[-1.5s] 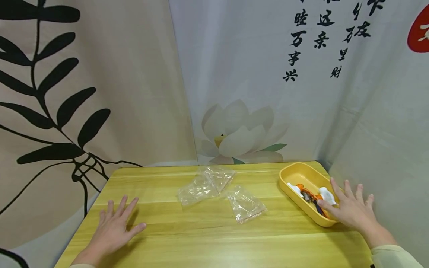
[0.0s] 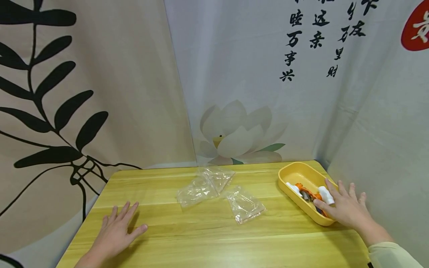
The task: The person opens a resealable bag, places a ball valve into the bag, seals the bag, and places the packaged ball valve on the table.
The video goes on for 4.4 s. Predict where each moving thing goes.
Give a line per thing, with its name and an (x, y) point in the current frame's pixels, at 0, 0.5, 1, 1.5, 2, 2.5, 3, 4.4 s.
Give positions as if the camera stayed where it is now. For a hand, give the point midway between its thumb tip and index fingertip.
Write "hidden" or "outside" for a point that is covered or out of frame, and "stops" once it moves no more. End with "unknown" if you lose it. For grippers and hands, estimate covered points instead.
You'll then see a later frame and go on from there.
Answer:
left hand: (140, 214) (141, 214) (146, 214) (159, 223) (181, 228) (195, 231) (223, 229) (243, 218)
right hand: (316, 188) (314, 190) (309, 193) (301, 195) (285, 205) (269, 222) (268, 228) (261, 229)

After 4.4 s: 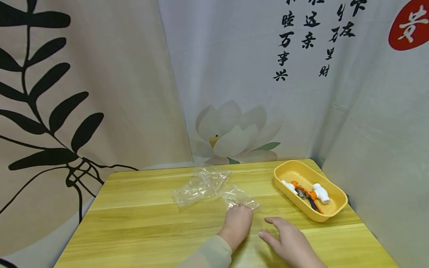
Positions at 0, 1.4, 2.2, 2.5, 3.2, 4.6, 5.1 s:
clear resealable plastic bag: (239, 201) (216, 232) (216, 228) (215, 228) (222, 228) (223, 226) (219, 227)
left hand: (239, 216) (219, 240) (221, 232) (220, 231) (226, 238) (206, 231) (206, 230)
right hand: (257, 226) (216, 243) (215, 235) (216, 233) (219, 228) (234, 225) (222, 235)

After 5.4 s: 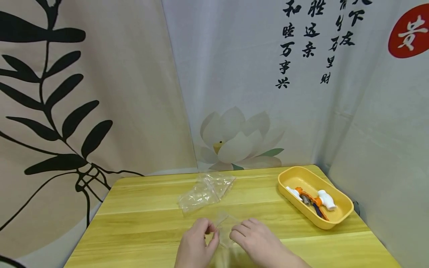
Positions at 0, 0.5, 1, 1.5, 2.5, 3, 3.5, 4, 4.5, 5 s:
left hand: (214, 231) (220, 249) (216, 242) (216, 239) (214, 236) (216, 234) stops
right hand: (229, 237) (231, 239) (242, 237) (236, 237) (239, 234) (237, 234) (234, 231) (233, 233) (235, 231) (236, 230)

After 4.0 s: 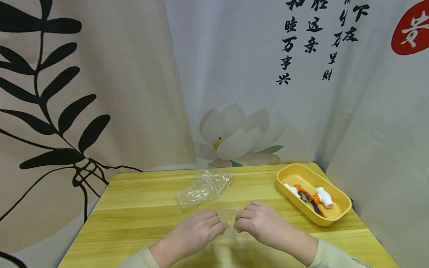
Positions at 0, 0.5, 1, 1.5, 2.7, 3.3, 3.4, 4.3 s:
clear resealable plastic bag: (229, 225) (229, 227) (229, 229) (227, 229) (224, 222) stops
left hand: (218, 230) (217, 230) (216, 231) (215, 225) (212, 223) stops
right hand: (231, 231) (233, 229) (234, 227) (232, 229) (264, 198) (304, 182) (304, 183) (303, 196)

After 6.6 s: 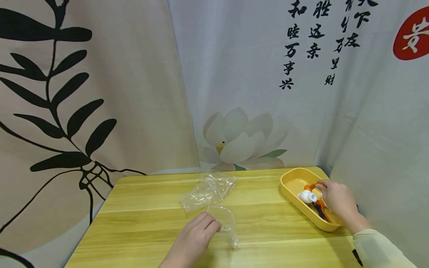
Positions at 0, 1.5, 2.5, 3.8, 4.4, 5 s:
clear resealable plastic bag: (226, 226) (225, 229) (228, 230) (230, 236) stops
white ball valve with orange handle: (308, 195) (289, 185) (261, 191) (236, 216) (235, 223) (235, 230)
left hand: (213, 227) (213, 227) (215, 227) (220, 227) (224, 229) (226, 228)
right hand: (312, 185) (299, 175) (274, 179) (236, 203) (232, 212) (226, 217)

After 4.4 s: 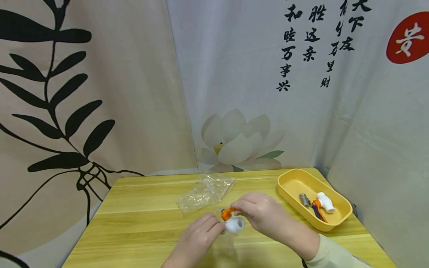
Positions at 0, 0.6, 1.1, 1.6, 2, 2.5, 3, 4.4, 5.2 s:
clear resealable plastic bag: (227, 235) (229, 236) (230, 236) (230, 236) (229, 235) (229, 230) (229, 230) (225, 224) (225, 223)
white ball valve with orange handle: (233, 223) (232, 230) (232, 239) (231, 242) (229, 242) (228, 238) (227, 238) (228, 231) (225, 228)
left hand: (221, 229) (223, 228) (226, 228) (229, 230) (224, 229) (223, 223) (223, 222) (210, 222) (205, 212)
right hand: (229, 211) (224, 217) (226, 226) (231, 227) (224, 221) (230, 222) (229, 222) (233, 209) (236, 208)

